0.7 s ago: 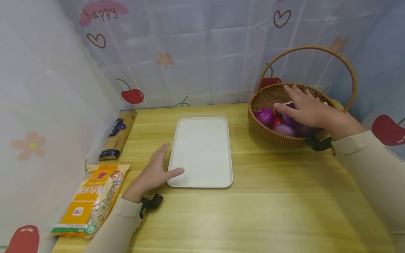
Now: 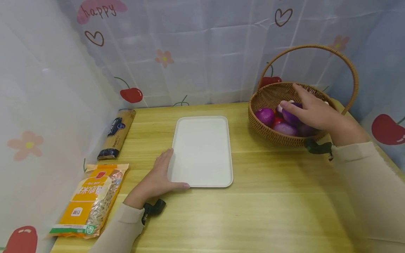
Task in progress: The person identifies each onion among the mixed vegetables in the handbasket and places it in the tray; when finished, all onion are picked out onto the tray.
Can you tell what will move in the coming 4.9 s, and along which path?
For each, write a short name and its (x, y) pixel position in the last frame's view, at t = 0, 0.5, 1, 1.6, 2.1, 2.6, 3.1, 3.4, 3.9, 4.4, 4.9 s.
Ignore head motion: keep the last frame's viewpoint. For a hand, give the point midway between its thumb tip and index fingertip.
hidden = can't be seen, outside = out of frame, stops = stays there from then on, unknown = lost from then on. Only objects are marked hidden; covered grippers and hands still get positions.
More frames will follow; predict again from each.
right hand: (290, 91) (293, 91) (291, 99) (290, 102) (290, 104) (289, 105) (287, 106) (287, 105) (288, 104) (287, 101) (284, 101)

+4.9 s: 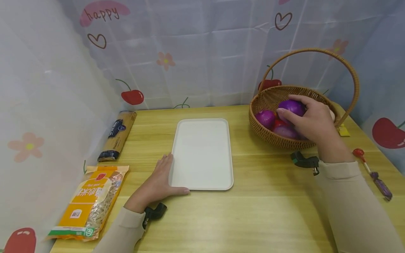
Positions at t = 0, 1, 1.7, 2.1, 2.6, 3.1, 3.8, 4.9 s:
dark purple onion: (290, 110) (270, 116) (248, 130) (240, 138) (233, 145) (227, 153) (219, 166) (219, 171)
right hand: (285, 103) (262, 111) (241, 127) (233, 135) (225, 144) (219, 153) (211, 167) (210, 172)

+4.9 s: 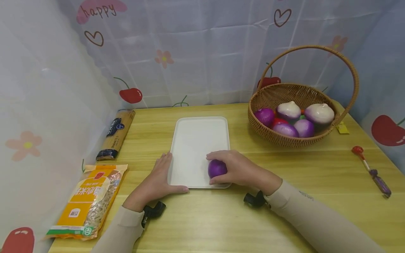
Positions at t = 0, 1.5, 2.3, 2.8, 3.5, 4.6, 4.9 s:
white and purple onion: (320, 114) (320, 114) (320, 114) hidden hidden (312, 109) (310, 109)
right hand: (209, 170) (220, 148) (256, 106) (294, 91) (307, 94) (308, 102) (308, 102)

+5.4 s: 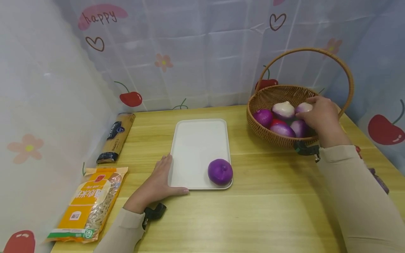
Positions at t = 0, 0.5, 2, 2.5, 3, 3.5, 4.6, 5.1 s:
white and purple onion: (305, 110) (304, 110) (301, 105) (288, 107) (273, 111) (262, 114) (234, 125) (228, 130)
right hand: (304, 107) (304, 108) (300, 99) (286, 100) (270, 108) (259, 112) (234, 125) (227, 130)

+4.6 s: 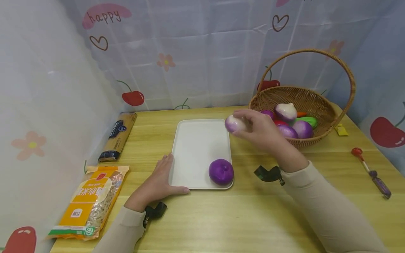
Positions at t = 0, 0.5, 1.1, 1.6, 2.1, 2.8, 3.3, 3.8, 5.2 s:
white and purple onion: (235, 124) (229, 129) (222, 136) (219, 140) (218, 143) (217, 146) (217, 148) (217, 149) (219, 151)
right hand: (235, 125) (229, 130) (221, 136) (217, 140) (216, 143) (215, 146) stops

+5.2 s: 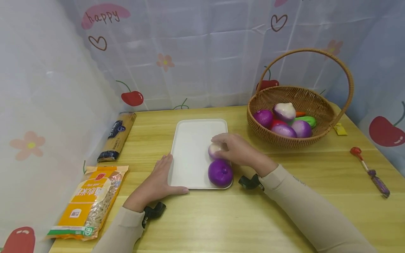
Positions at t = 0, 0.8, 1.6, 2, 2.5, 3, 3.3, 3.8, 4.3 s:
right hand: (215, 148) (216, 131) (252, 85) (266, 83) (279, 88) (280, 90) (281, 92) (280, 94) (279, 98)

